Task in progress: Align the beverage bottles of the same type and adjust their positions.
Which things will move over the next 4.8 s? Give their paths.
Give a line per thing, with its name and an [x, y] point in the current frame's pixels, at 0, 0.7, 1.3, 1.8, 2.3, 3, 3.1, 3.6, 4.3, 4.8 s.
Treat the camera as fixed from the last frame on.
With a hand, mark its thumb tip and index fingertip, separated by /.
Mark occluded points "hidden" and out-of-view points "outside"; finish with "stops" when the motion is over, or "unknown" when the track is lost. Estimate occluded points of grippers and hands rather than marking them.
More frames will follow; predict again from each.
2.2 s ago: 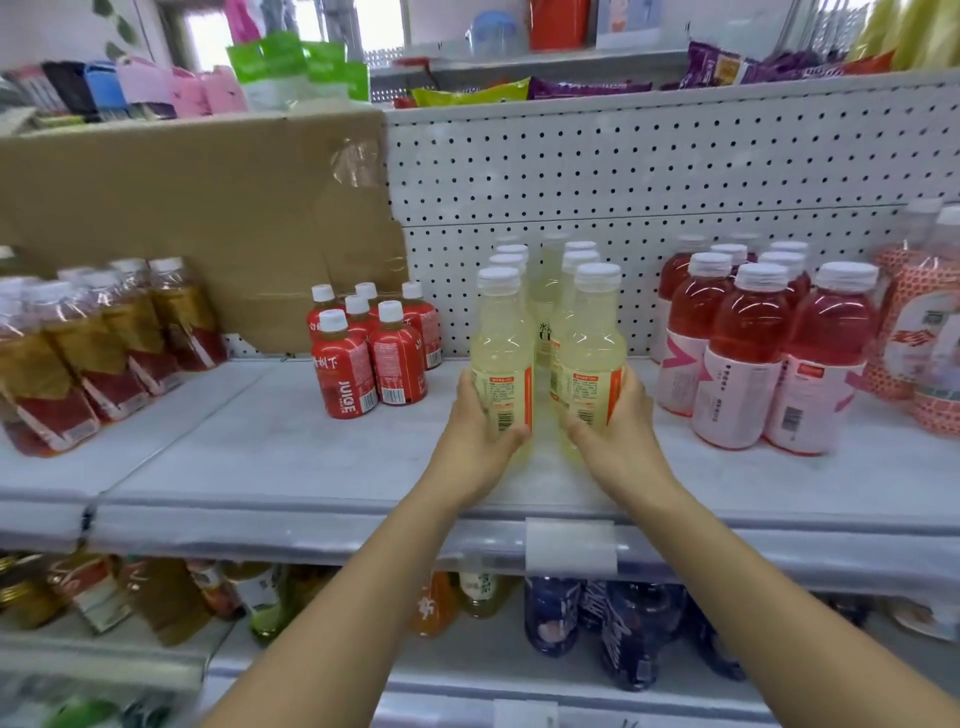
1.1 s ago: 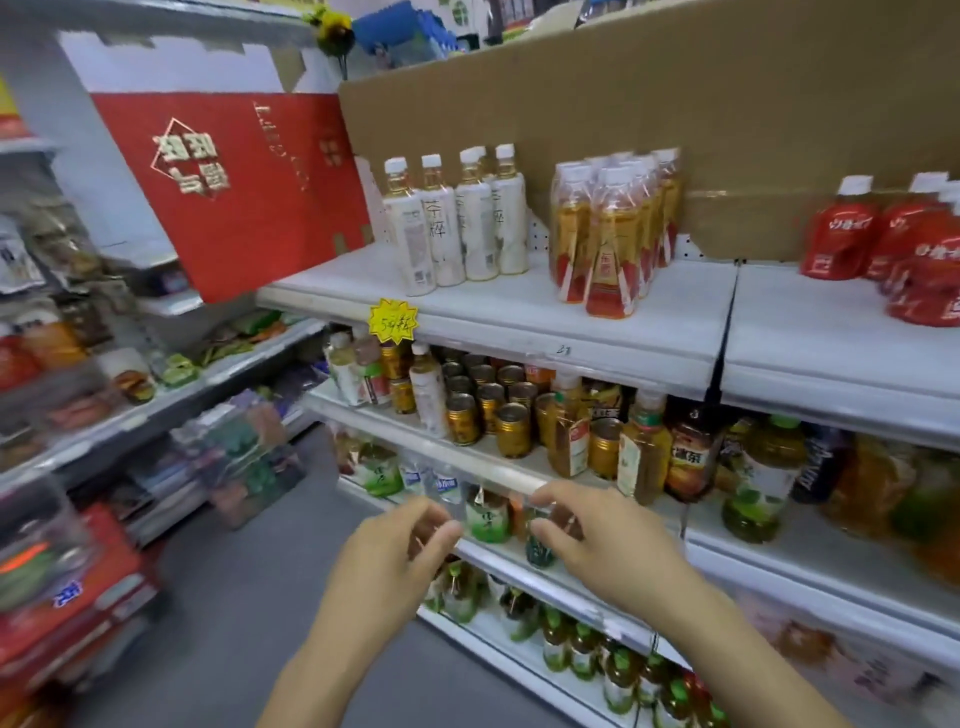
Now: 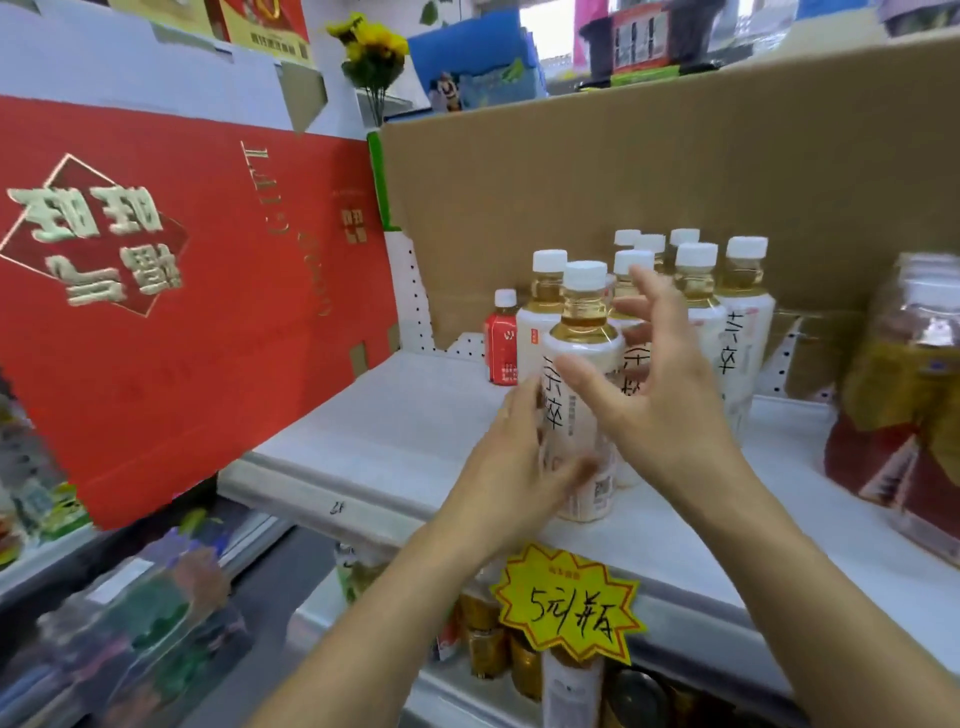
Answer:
small red juice bottle: [502, 342] [495, 341] [393, 391] stops
small red juice bottle: hidden [475, 343] hidden hidden hidden [470, 364] [456, 366] [416, 357] stops
white-label tea bottle: [582, 398] [543, 381] [561, 390] [559, 397] [559, 397] [559, 397] [559, 397] [559, 397] [549, 384] [530, 377]
white-label tea bottle: [540, 323] [540, 323] [540, 323] [540, 323] [484, 374] [475, 376] [479, 375] [487, 357] [528, 321] [516, 298]
white-label tea bottle: [630, 330] [630, 330] [630, 330] [630, 330] [630, 330] [630, 330] [630, 330] [630, 330] [630, 330] [617, 375]
left hand: [601, 451]/[561, 371] [533, 329]/[516, 316] [461, 308]/[445, 252] [586, 293]/[603, 320] [558, 325]/[580, 328] [497, 330]/[505, 330] [485, 328]/[492, 326] [511, 341]/[484, 242] [543, 293]/[550, 234] [558, 314]/[575, 287]
right hand: [559, 352]/[630, 261] [529, 350]/[573, 294] [537, 351]/[587, 292] [504, 228]/[540, 164] [482, 296]/[472, 297] [474, 303]/[468, 295] [476, 297]/[474, 290] [500, 200]/[555, 192] [496, 416]/[554, 395] [590, 271]/[630, 258]

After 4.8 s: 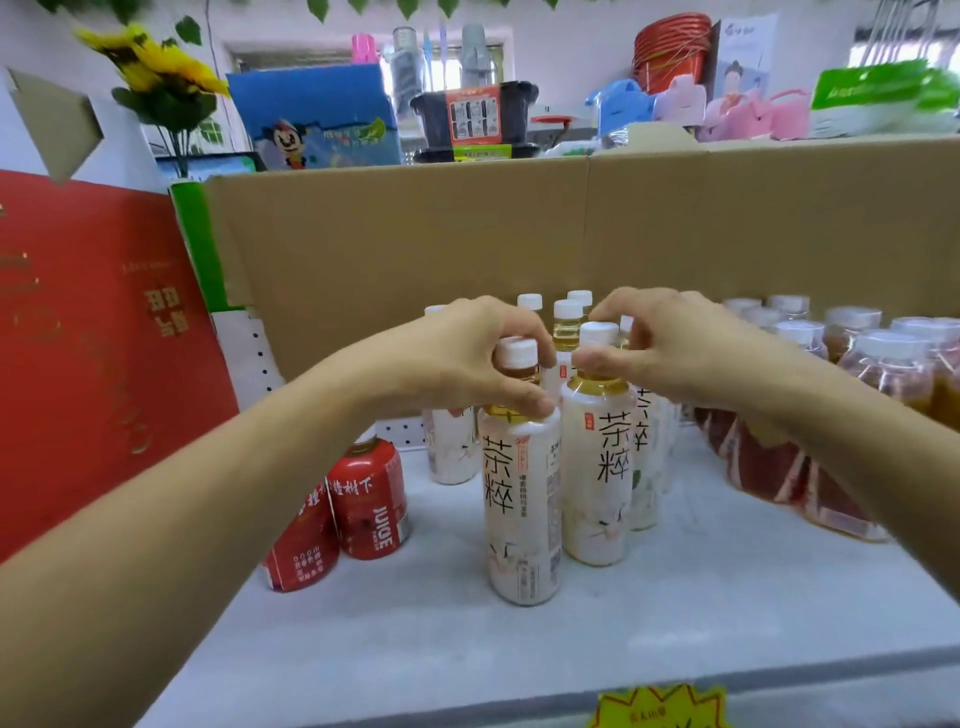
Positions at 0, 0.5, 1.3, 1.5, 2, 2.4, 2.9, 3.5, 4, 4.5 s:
small red juice bottle: [300, 543] [300, 543] [300, 543] [300, 543] [286, 513] [298, 518] [716, 703] outside outside outside
small red juice bottle: [367, 495] [367, 495] [367, 495] [367, 495] [362, 488] [385, 511] [866, 698] outside outside outside
white-label tea bottle: [522, 480] [459, 420] [458, 418] [457, 410] stops
white-label tea bottle: [597, 450] [517, 425] stops
white-label tea bottle with green leaf: [645, 443] [645, 443] [576, 428] stops
left hand: [566, 405]/[561, 369] [471, 350]/[470, 317] [512, 407]/[462, 299] [487, 404]/[441, 301] [338, 505]/[251, 446] [348, 526]/[298, 483] [795, 670]/[661, 571] outside outside outside
right hand: [571, 350]/[592, 330] [496, 346]/[509, 323] [617, 374]/[587, 387] [626, 360]/[613, 369] [329, 522]/[387, 418] [345, 539]/[384, 467] [797, 695]/[811, 584] outside outside outside

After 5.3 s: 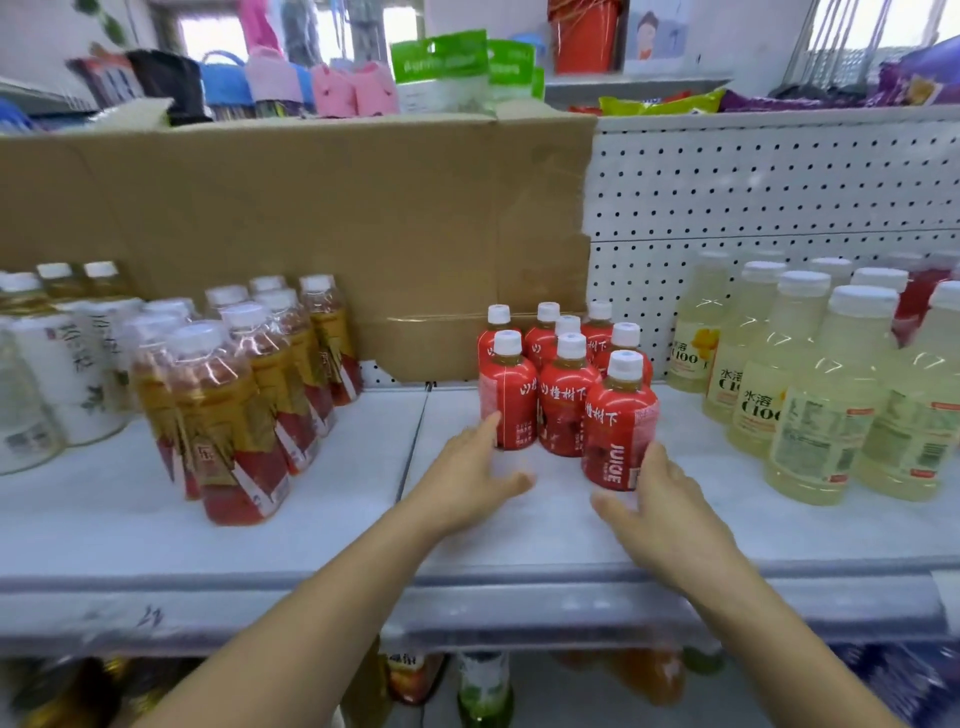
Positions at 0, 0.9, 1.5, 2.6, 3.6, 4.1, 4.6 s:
white-label tea bottle with green leaf: [15, 398] [15, 398] outside outside outside stops
white-label tea bottle with green leaf: [44, 339] [44, 339] [67, 351] outside outside stops
white-label tea bottle with green leaf: outside outside outside outside outside outside [12, 360]
left hand: [537, 472]/[514, 405] outside outside outside outside outside outside
right hand: [594, 491]/[635, 450] outside outside/[64, 346] outside outside/[16, 292] outside/[2, 315] [1, 338]/[49, 314]

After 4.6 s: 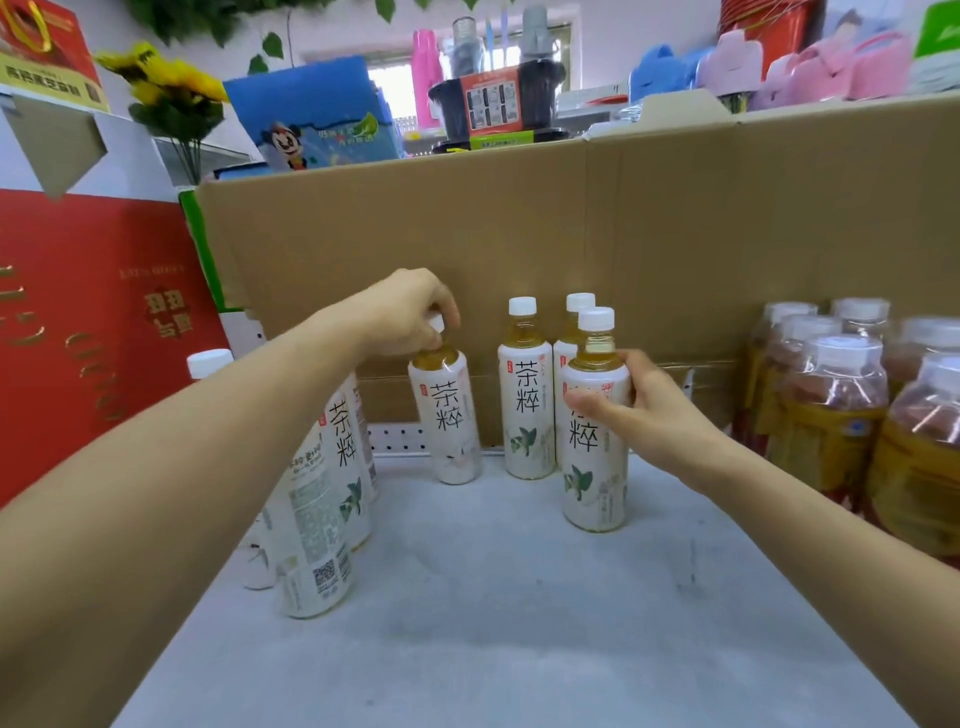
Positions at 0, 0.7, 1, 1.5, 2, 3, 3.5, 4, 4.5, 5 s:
white-label tea bottle: [334, 392] [334, 392] [334, 392] [334, 392] [334, 392] [334, 392] [334, 392] [334, 392] [334, 392] [336, 414]
white-label tea bottle: [446, 402] [496, 425] [504, 417] [519, 410] [515, 381] stops
white-label tea bottle: [233, 465] [233, 465] [233, 465] [233, 465] [233, 465] [308, 501] [515, 463] [525, 424] stops
white-label tea bottle with green leaf: [305, 518] [305, 518] [305, 518] [305, 518] [305, 518] [405, 506] [628, 464] [622, 431] stops
white-label tea bottle with green leaf: [345, 458] [345, 458] [345, 458] [345, 458] [345, 458] [345, 458] [345, 458] [345, 458] [287, 459] [231, 455]
white-label tea bottle with green leaf: [595, 423] [597, 421] [600, 414] [592, 410] [589, 383] stops
left hand: [434, 337]/[453, 325] [530, 445]/[476, 339] [536, 481]/[495, 415] [546, 495]/[509, 431] [529, 477]/[500, 406] [359, 596]/[327, 488] [566, 550]/[509, 464] [529, 524]/[455, 434] [341, 478]/[269, 421] [301, 500]/[245, 468]
right hand: [565, 392]/[588, 360] [567, 465]/[610, 411] [570, 484]/[611, 421] [568, 483]/[598, 422] [569, 437]/[586, 380] [406, 578]/[441, 487] [587, 550]/[632, 479] [590, 504]/[653, 441] [353, 494]/[358, 447] [290, 463]/[356, 423]

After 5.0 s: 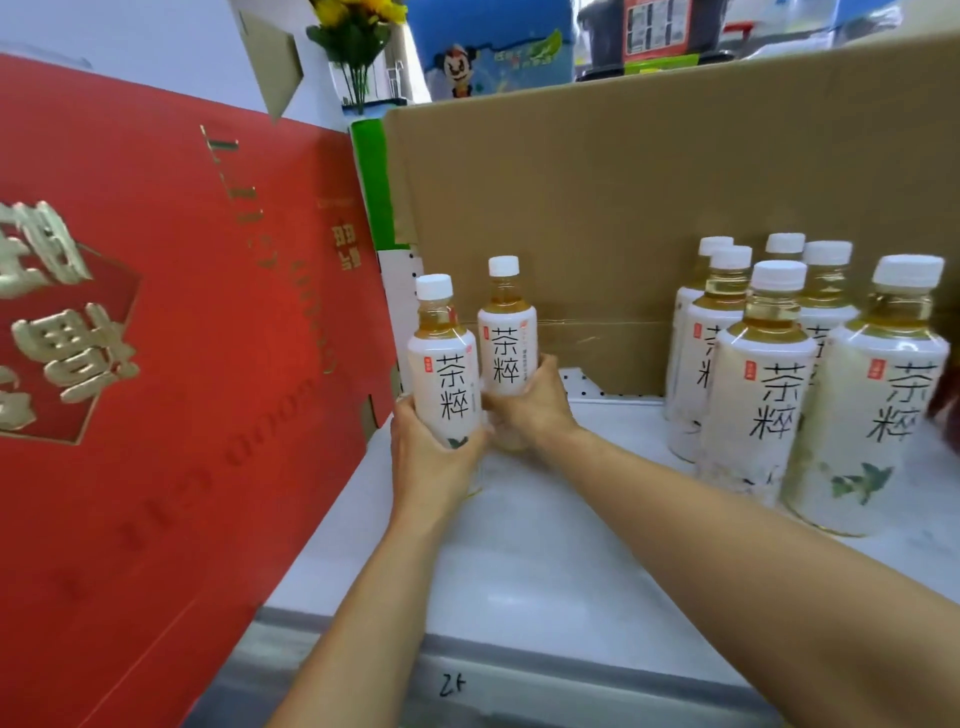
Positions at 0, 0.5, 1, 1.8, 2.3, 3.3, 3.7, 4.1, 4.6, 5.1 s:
white-label tea bottle: [509, 353] [651, 436] [950, 465] [920, 448] outside stops
white-label tea bottle with green leaf: [446, 383] [528, 425] [774, 448] [762, 437] [837, 416] stops
left hand: [496, 432]/[433, 399] [581, 495]/[523, 421] [827, 552]/[768, 465] [822, 539]/[729, 449] outside outside outside outside outside outside
right hand: [469, 397]/[522, 363] [615, 511]/[631, 432] [880, 590]/[907, 491] [908, 598]/[899, 496] outside outside outside outside outside outside

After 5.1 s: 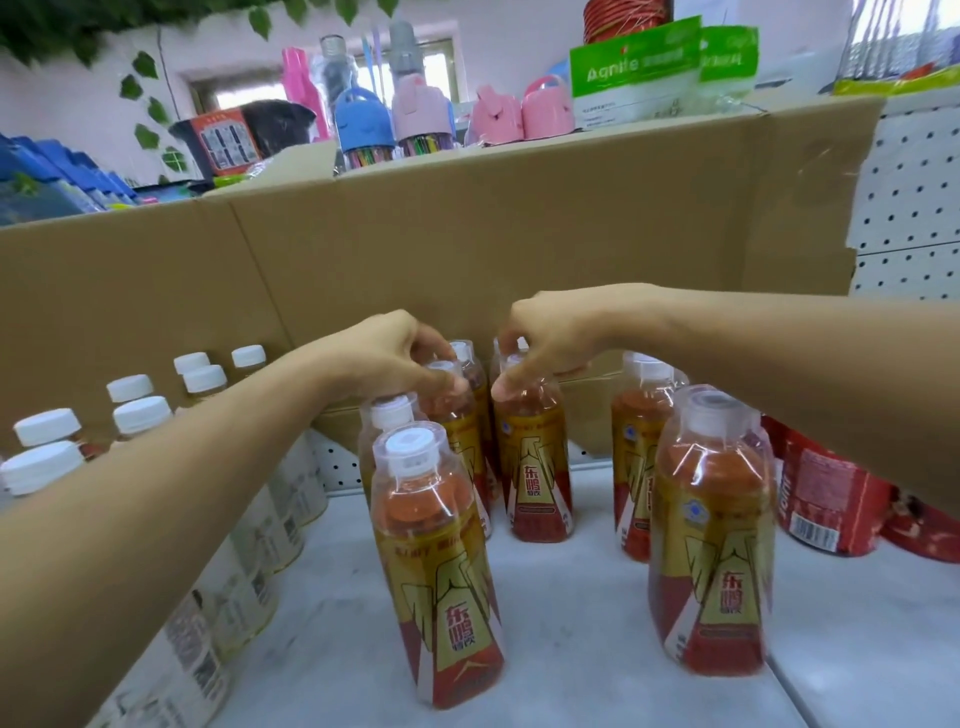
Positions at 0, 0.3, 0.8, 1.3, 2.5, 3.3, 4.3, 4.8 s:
gold and red energy drink bottle: [437, 567] [437, 567] [437, 567] [465, 562] [353, 597] [353, 597] [414, 577] [401, 612]
gold and red energy drink bottle: [711, 533] [711, 533] [711, 533] [687, 521] [545, 492] [516, 423] stops
gold and red energy drink bottle: [641, 458] [641, 458] [641, 458] [641, 458] [641, 458] [641, 458] [534, 574] [530, 573]
gold and red energy drink bottle: [378, 443] [378, 443] [378, 443] [378, 443] [401, 540] [380, 625] stops
gold and red energy drink bottle: [533, 450] [529, 451] [519, 376] stops
left hand: [470, 386]/[456, 357] [468, 386]/[455, 359] [505, 453]/[470, 424] [505, 447]/[498, 432] [446, 418]/[404, 409] [382, 358]/[385, 320] [487, 689]/[422, 560] [463, 650]/[341, 534]
right hand: [488, 393]/[530, 375] [482, 391]/[518, 376] [574, 383]/[602, 387] [646, 491]/[646, 451] [515, 466]/[491, 401] [618, 364]/[680, 275] [494, 713]/[544, 580] [560, 706]/[585, 569]

